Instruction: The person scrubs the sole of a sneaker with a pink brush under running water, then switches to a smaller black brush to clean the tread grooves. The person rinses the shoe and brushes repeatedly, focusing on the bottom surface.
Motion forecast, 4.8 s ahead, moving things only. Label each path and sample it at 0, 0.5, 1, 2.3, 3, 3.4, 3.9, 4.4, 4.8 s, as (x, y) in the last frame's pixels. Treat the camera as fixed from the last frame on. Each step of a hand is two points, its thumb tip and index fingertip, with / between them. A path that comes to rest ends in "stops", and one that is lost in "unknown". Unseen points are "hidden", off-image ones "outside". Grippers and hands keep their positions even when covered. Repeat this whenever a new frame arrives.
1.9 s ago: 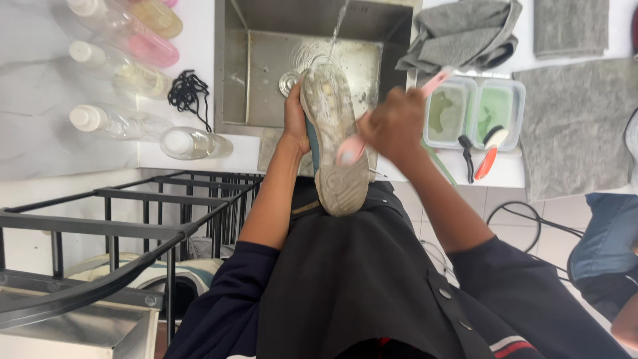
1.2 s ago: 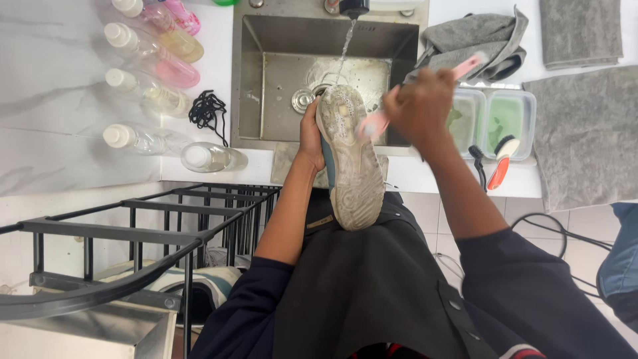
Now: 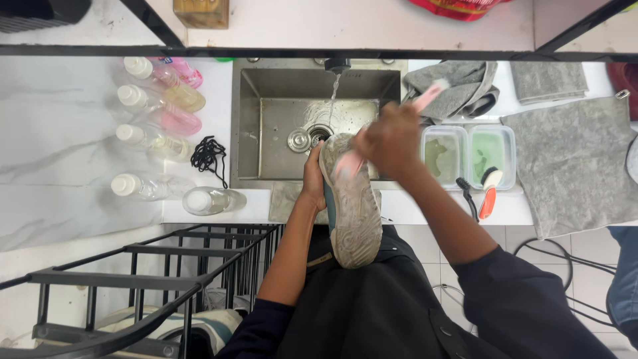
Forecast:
white and teal sneaker: (351, 201) (350, 204) (350, 211) (353, 242) (356, 246) (357, 250) (355, 244) (343, 243) (348, 236)
long pink brush: (390, 128) (394, 120) (406, 129) (377, 170) (395, 156) (364, 193) (365, 187) (387, 205) (428, 194)
left hand: (324, 150)/(344, 153) (325, 149)/(342, 158) (326, 159)/(347, 163) (329, 184)/(355, 186) (332, 189)/(351, 200) (334, 186)/(351, 201) (332, 177)/(359, 186) (319, 183)/(348, 184) (318, 181)/(349, 179)
right hand: (368, 136)/(376, 146) (371, 124)/(379, 139) (384, 126)/(401, 130) (342, 209)/(363, 202) (354, 179)/(379, 185) (328, 225)/(361, 226) (335, 224)/(349, 218) (367, 213)/(381, 232) (406, 188)/(412, 215)

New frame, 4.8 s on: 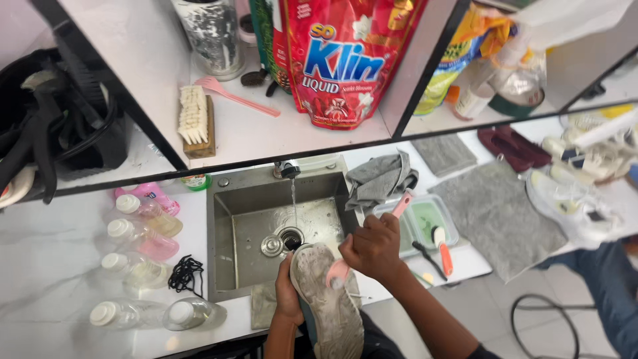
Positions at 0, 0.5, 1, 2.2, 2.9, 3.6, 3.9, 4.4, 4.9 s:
white and teal sneaker: (327, 304) (324, 296) (319, 296) (316, 294) (311, 258) (316, 268) (322, 276) (315, 267) (301, 249)
long pink brush: (371, 239) (359, 229) (352, 242) (344, 237) (372, 212) (382, 200) (376, 214) (366, 205) (370, 204)
left hand: (291, 259)/(317, 253) (290, 261)/(320, 256) (286, 257)/(314, 253) (277, 248)/(307, 245) (263, 206)/(293, 200) (275, 207)/(304, 204) (282, 214)/(309, 213) (269, 205)/(296, 203) (259, 204)/(284, 197)
right hand: (355, 239)/(365, 259) (344, 233)/(352, 249) (342, 244)/(347, 259) (327, 241)/(338, 254) (347, 210)/(357, 223) (347, 206)/(363, 222) (343, 225)/(360, 228) (331, 228)/(352, 232) (333, 231)/(352, 232)

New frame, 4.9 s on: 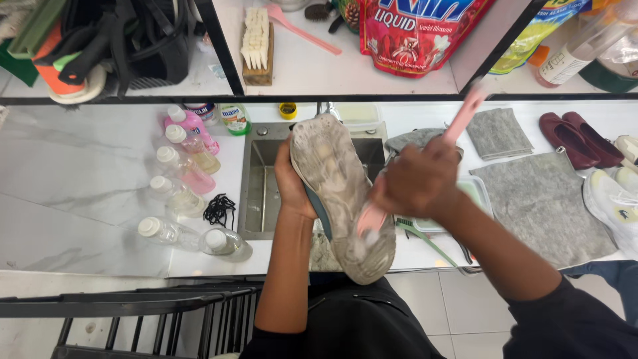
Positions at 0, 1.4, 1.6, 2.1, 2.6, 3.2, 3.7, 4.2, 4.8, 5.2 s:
white and teal sneaker: (341, 197) (329, 206) (320, 212) (308, 206) (312, 171) (328, 167) (329, 173) (330, 171) (328, 164) (324, 167)
long pink brush: (423, 162) (430, 185) (419, 206) (375, 239) (381, 233) (390, 237) stops
left hand: (306, 145)/(332, 142) (288, 165)/(303, 160) (284, 175)/(298, 170) (286, 184)/(293, 179) (306, 174)/(303, 169) (322, 160)/(319, 171) (324, 165)/(325, 163) (328, 165)/(329, 166) (324, 157)/(325, 157) (316, 150)/(317, 155)
right hand: (378, 183)/(396, 188) (409, 181)/(415, 203) (410, 193)/(409, 222) (373, 247)/(372, 250) (375, 238)/(372, 227) (386, 244)/(387, 236) (389, 247)/(386, 243) unknown

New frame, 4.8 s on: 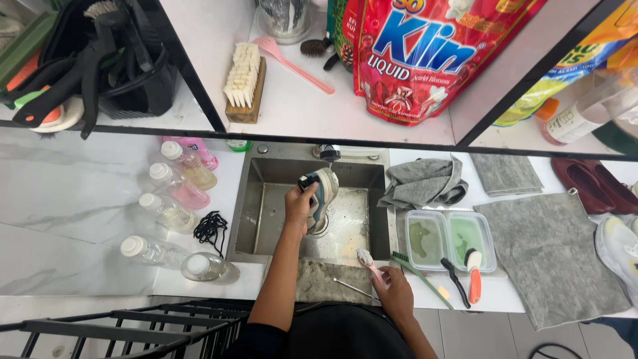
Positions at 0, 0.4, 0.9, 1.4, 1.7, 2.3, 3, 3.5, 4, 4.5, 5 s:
white and teal sneaker: (320, 197) (316, 201) (316, 196) (308, 178) (303, 172) (312, 178) (306, 174) (296, 183) (322, 223) (342, 228) (359, 225)
long pink brush: (380, 279) (379, 279) (379, 281) (379, 279) (380, 280) (377, 280) (380, 283) (381, 286) (383, 288) stops
small black brush: (456, 281) (456, 281) (456, 281) (456, 281) (456, 281) (456, 281) (456, 281) (456, 281) (456, 281) (454, 278) (439, 266)
left hand: (316, 191)/(318, 189) (308, 183)/(309, 187) (301, 168)/(300, 178) (279, 161)/(285, 165) (263, 162)/(271, 160) (273, 165)/(284, 162) (263, 161)/(277, 158) (252, 169)/(262, 163) (292, 201)/(299, 199) (323, 203)/(323, 206) (342, 202)/(340, 209)
right hand: (375, 285)/(382, 279) (375, 287)/(381, 280) (372, 289)/(380, 281) (372, 289)/(381, 280) (372, 289)/(383, 280) (371, 289)/(381, 280) (373, 290)/(383, 281) (377, 292)/(386, 282) (396, 289)/(400, 280) (453, 292)/(463, 285) (441, 272)/(448, 268)

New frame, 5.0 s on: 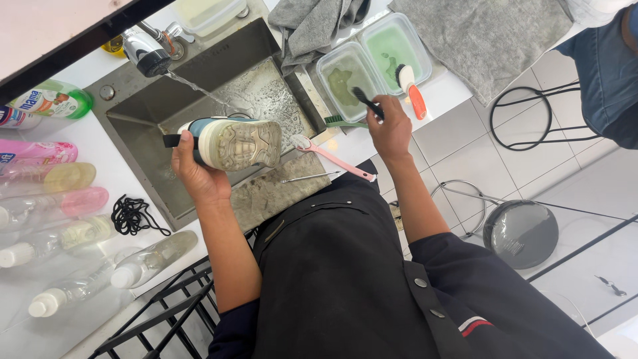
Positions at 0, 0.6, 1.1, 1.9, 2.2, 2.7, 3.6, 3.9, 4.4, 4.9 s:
white and teal sneaker: (231, 144) (218, 157) (197, 180) (202, 188) (212, 184) (212, 187) (209, 184) (207, 181) (218, 181) (213, 182)
small black brush: (371, 105) (351, 93) (314, 101) (219, 152) (224, 145) (223, 145) (234, 165) (233, 161) (244, 165) (268, 171)
left hand: (186, 131)/(194, 141) (183, 149)/(183, 149) (174, 183)/(174, 182) (170, 201)/(176, 200) (176, 195)/(179, 196) (180, 191)/(181, 194) (180, 190)/(178, 191) (180, 185)/(179, 188) (190, 185)/(188, 186) (180, 184)/(181, 185)
right hand: (370, 116)/(375, 109) (356, 108)/(353, 99) (302, 115)/(301, 110) (192, 189)/(196, 190) (189, 181)/(195, 180) (184, 178)/(192, 178) (211, 184)/(221, 186) (206, 178)/(215, 185) (217, 183)/(223, 187) (241, 185)/(246, 185)

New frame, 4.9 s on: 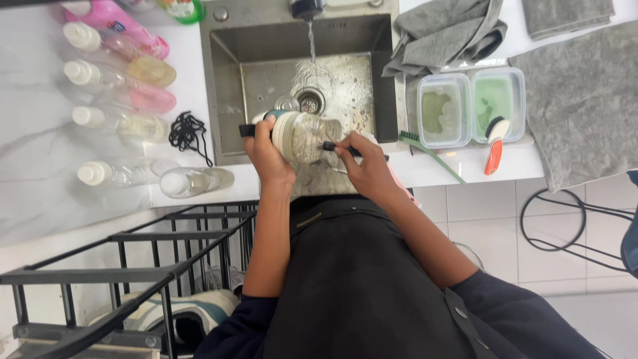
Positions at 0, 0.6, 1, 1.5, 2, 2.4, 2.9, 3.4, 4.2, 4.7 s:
small black brush: (352, 152) (356, 158) (352, 150) (352, 135) (354, 142) (350, 154) (356, 152) (355, 159) (353, 136) (350, 141)
left hand: (275, 125)/(273, 126) (279, 130)/(274, 131) (280, 130)/(277, 134) (282, 133)/(275, 135) (283, 133)/(277, 136) (279, 133)/(272, 134) (281, 132)/(274, 132) (276, 132)/(270, 133) (263, 139)/(263, 142) (257, 135)/(259, 145)
right hand: (334, 152)/(336, 154) (340, 157)/(340, 160) (343, 148)/(342, 154) (347, 137)/(347, 146) (346, 142)/(345, 147) (343, 154)/(345, 157) (350, 152)/(350, 157) (344, 162)/(345, 165) (344, 139)/(346, 142) (341, 142)/(344, 145)

